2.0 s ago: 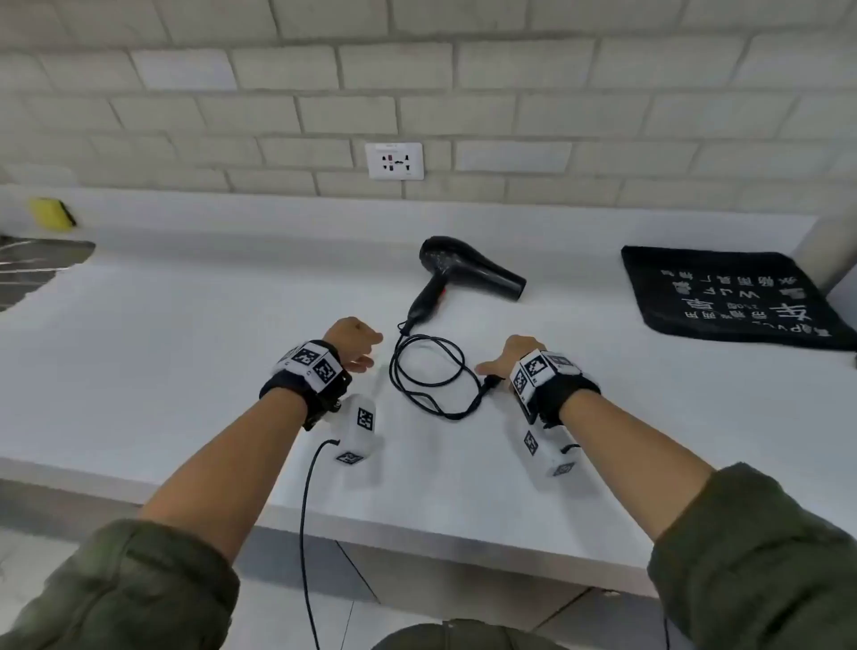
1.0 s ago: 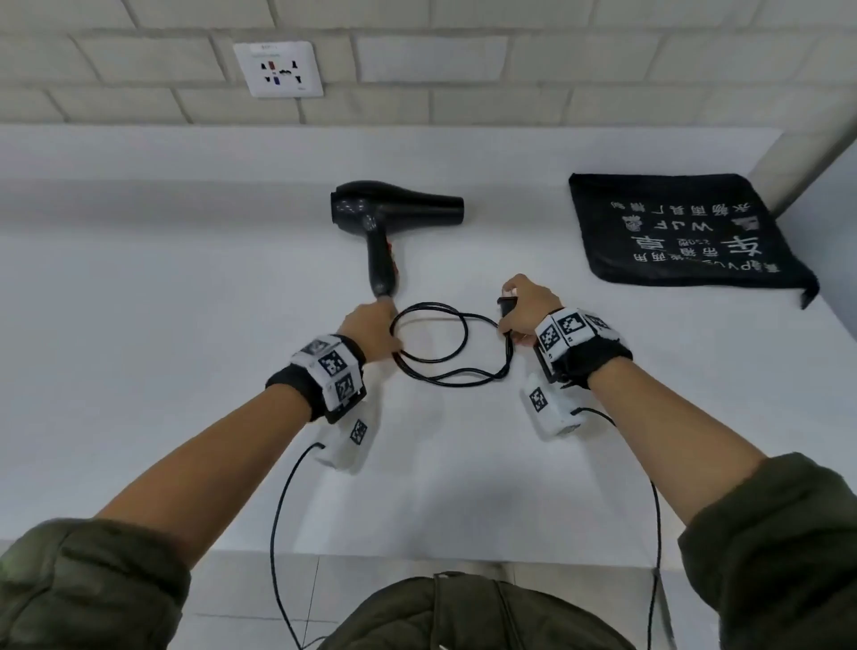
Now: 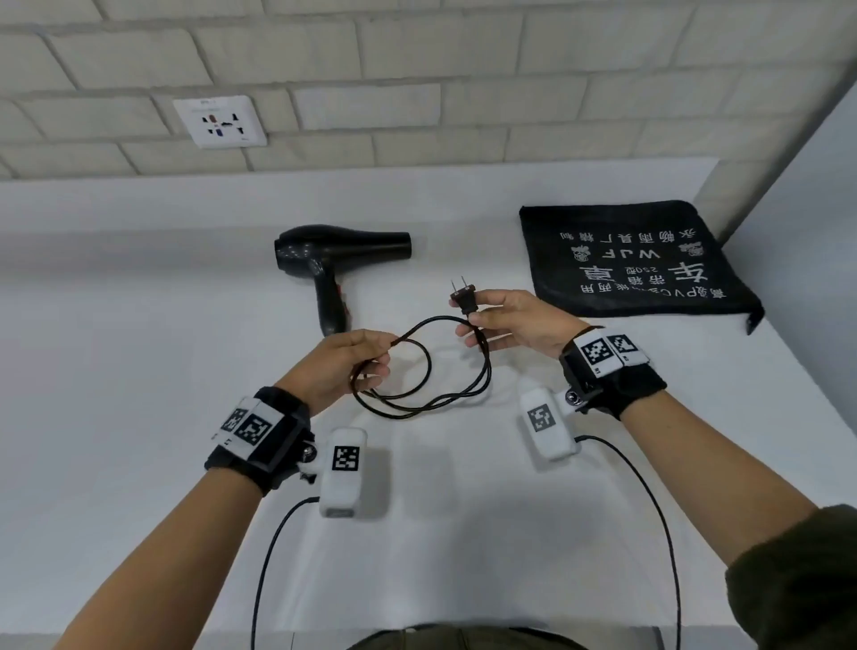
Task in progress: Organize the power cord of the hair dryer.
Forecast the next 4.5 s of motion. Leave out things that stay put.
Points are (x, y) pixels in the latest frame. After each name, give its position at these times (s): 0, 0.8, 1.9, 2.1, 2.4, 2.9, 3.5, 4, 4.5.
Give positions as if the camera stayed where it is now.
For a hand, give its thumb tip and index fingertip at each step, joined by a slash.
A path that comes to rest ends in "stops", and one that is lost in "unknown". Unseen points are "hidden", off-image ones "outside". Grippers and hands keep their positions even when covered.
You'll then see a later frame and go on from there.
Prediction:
black power cord with plug: (422, 367) (396, 370) (399, 381) (402, 379) (422, 376) (398, 366) (345, 388) (355, 383) (337, 356)
left hand: (388, 340)/(400, 342) (341, 343)/(357, 332) (350, 345)/(366, 333) (355, 345)/(368, 336) (383, 336)/(401, 317) (340, 392)/(342, 400) (243, 375)/(250, 381) (366, 403)/(356, 317) (344, 368)/(331, 321)
right hand: (467, 318)/(449, 304) (484, 365)/(480, 349) (442, 344)/(449, 345) (449, 371)/(447, 350) (467, 404)/(508, 424) (473, 293)/(465, 322) (396, 364)/(423, 352) (362, 337)/(363, 337) (341, 297)/(342, 314)

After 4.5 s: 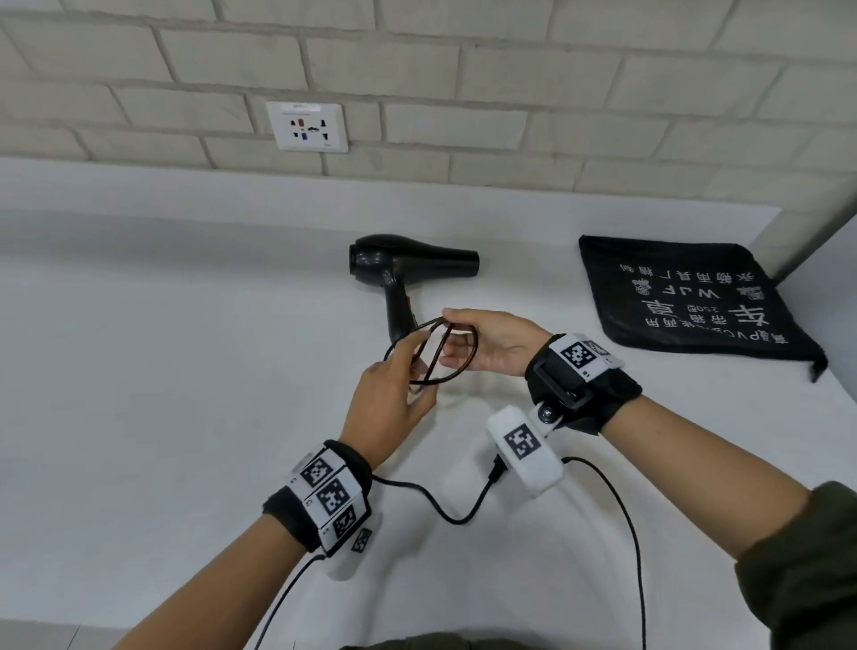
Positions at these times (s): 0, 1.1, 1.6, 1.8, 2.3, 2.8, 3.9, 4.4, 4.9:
black hair dryer: (399, 264) (414, 264) (490, 328) (492, 329) (498, 317) (552, 343) (566, 359) (579, 360) (622, 372)
black power cord with plug: (434, 369) (350, 380) (435, 329) (496, 374) (468, 252) (426, 294) (495, 289) (457, 289) (399, 253)
left hand: (438, 381)/(428, 333) (343, 336)/(339, 348) (359, 341)/(348, 348) (457, 282)/(464, 264) (514, 296)/(503, 290) (420, 392)/(413, 373) (479, 229)/(480, 244) (499, 235)/(480, 264) (232, 215)/(229, 249)
right hand: (438, 311)/(440, 327) (413, 316)/(426, 319) (571, 321)/(564, 313) (579, 316)/(560, 314) (520, 273)/(543, 256) (580, 258)/(581, 237) (590, 219)/(582, 219) (641, 172)/(649, 208) (679, 189)/(700, 210)

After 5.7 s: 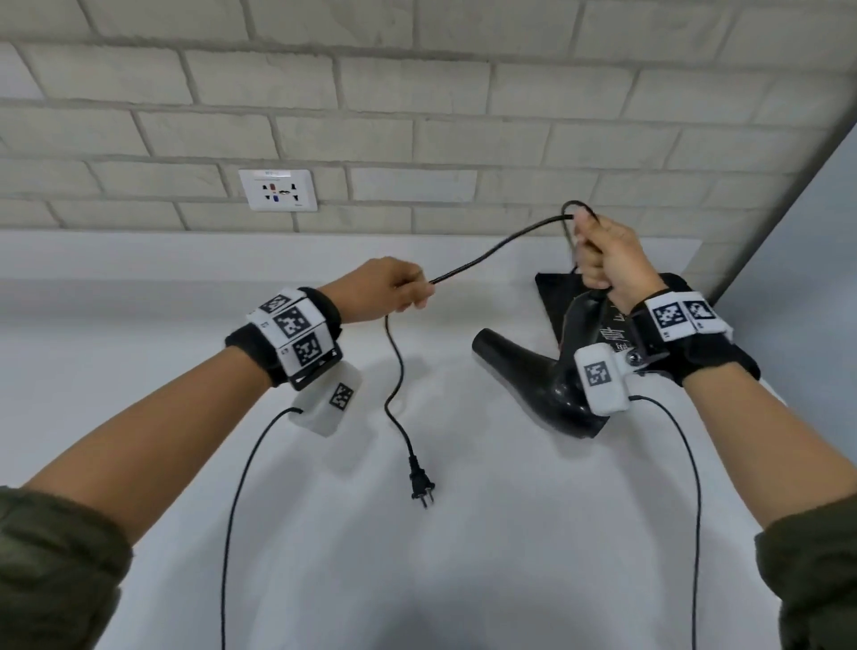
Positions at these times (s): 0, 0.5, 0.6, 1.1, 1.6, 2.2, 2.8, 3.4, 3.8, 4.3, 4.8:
black hair dryer: (556, 383) (562, 383) (561, 382) (546, 403) (539, 407) (537, 406) (519, 409) (522, 411) (520, 410) (523, 405) (534, 401)
black power cord with plug: (442, 277) (431, 257) (429, 253) (483, 354) (468, 315) (459, 316) (514, 313) (500, 288) (499, 293) (493, 283) (525, 271)
left hand: (431, 285)/(418, 306) (315, 264)/(309, 281) (314, 288)/(302, 308) (428, 293)/(409, 240) (475, 258)/(473, 277) (493, 356)/(493, 361) (548, 288)/(545, 305) (513, 243)/(503, 258) (499, 250)/(496, 258) (482, 292)/(476, 285) (411, 310)/(407, 317)
right hand: (582, 202)/(587, 235) (603, 201)/(560, 213) (603, 202)/(554, 216) (533, 233)/(511, 282) (540, 266)/(531, 292) (565, 240)/(561, 282) (535, 226)/(520, 283) (511, 234)/(516, 276) (513, 256)/(508, 270) (526, 248)/(537, 257) (565, 241)/(567, 250)

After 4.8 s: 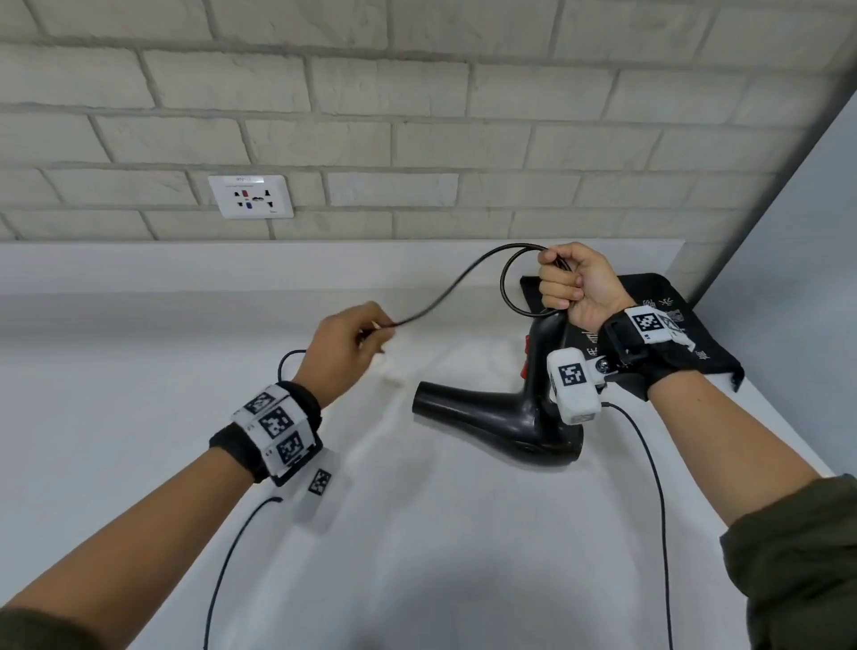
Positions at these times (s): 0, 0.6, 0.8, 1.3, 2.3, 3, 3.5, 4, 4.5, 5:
black hair dryer: (521, 415) (510, 426) (510, 428) (513, 433) (524, 425) (515, 430) (511, 434) (517, 438) stops
black power cord with plug: (509, 281) (492, 313) (496, 305) (489, 307) (519, 282) (503, 322) (489, 307) (487, 311) (489, 302) (488, 300)
left hand: (392, 324)/(388, 331) (526, 259)/(505, 248) (515, 274)/(480, 284) (478, 261)/(475, 295) (411, 351)/(417, 352) (539, 272)/(537, 302) (472, 276)/(476, 273) (480, 258)/(462, 290) (467, 241)/(455, 271) (470, 285)/(483, 296)
right hand: (549, 249)/(551, 260) (504, 265)/(514, 283) (501, 256)/(517, 280) (489, 252)/(506, 282) (549, 253)/(558, 264) (506, 263)/(494, 283) (494, 263)/(486, 284) (496, 262)/(485, 294) (496, 254)/(528, 284) (503, 250)/(521, 283)

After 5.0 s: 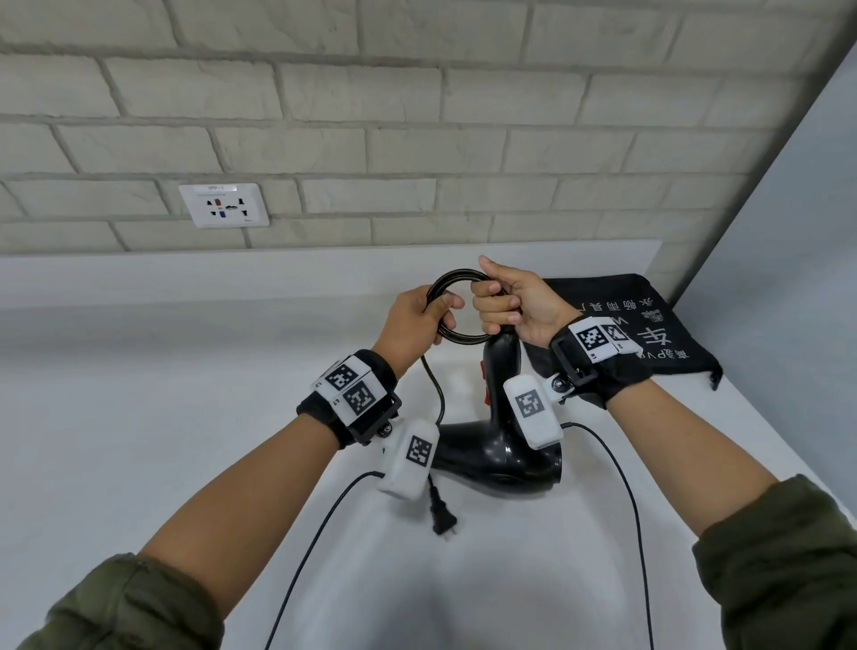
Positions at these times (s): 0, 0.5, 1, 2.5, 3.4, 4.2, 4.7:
left hand: (445, 292)/(458, 303) (428, 379)/(425, 351) (401, 438)/(400, 439) (392, 295)/(397, 306) (398, 341)/(415, 338) (401, 319)/(459, 342) (474, 298)/(466, 321)
right hand: (477, 256)/(495, 290) (494, 255)/(513, 284) (493, 247)/(511, 281) (466, 257)/(489, 297) (503, 241)/(512, 286) (493, 254)/(512, 289) (481, 258)/(500, 293)

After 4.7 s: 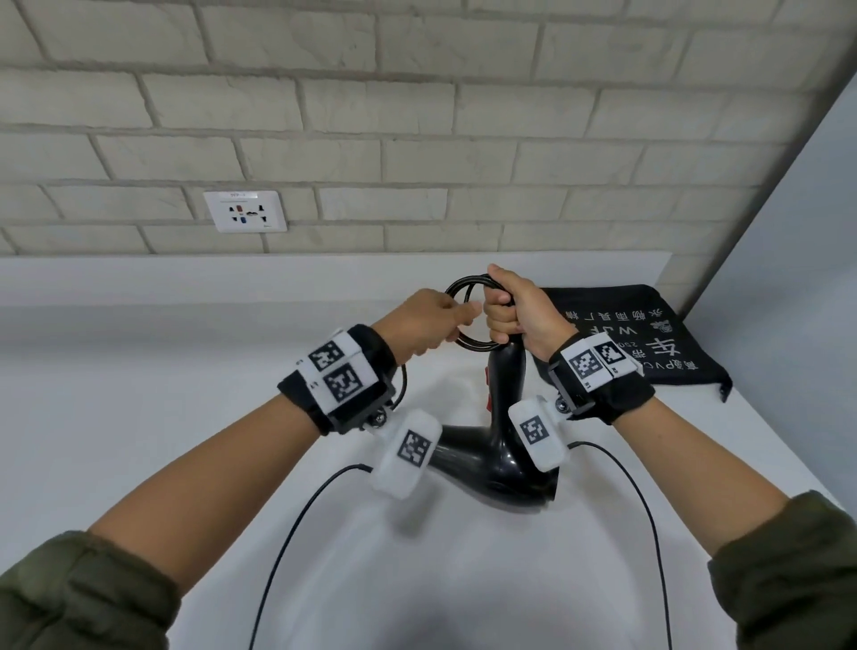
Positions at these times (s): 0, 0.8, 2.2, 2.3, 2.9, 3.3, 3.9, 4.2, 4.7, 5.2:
black hair dryer: (495, 457) (492, 447) (483, 453) (481, 454) (481, 454) (475, 457) (489, 452) (487, 452) (493, 449) (497, 446)
black power cord with plug: (477, 312) (465, 316) (453, 313) (456, 312) (451, 312) (442, 318) (455, 312) (436, 323) (452, 316) (463, 312)
left hand: (480, 302)/(472, 325) (450, 272)/(460, 265) (442, 300)/(434, 280) (438, 296)/(423, 295) (424, 282)/(427, 303) (391, 288)/(418, 304) (424, 281)/(445, 274) (373, 294)/(393, 316) (386, 265)/(396, 271) (429, 300)/(439, 289)
right hand: (488, 264)/(505, 297) (475, 264)/(484, 300) (470, 263)/(475, 302) (471, 263)/(476, 302) (473, 260)/(477, 300) (465, 266)/(466, 307) (468, 263)/(442, 291) (448, 270)/(422, 281) (449, 273)/(445, 290) (466, 262)/(465, 286)

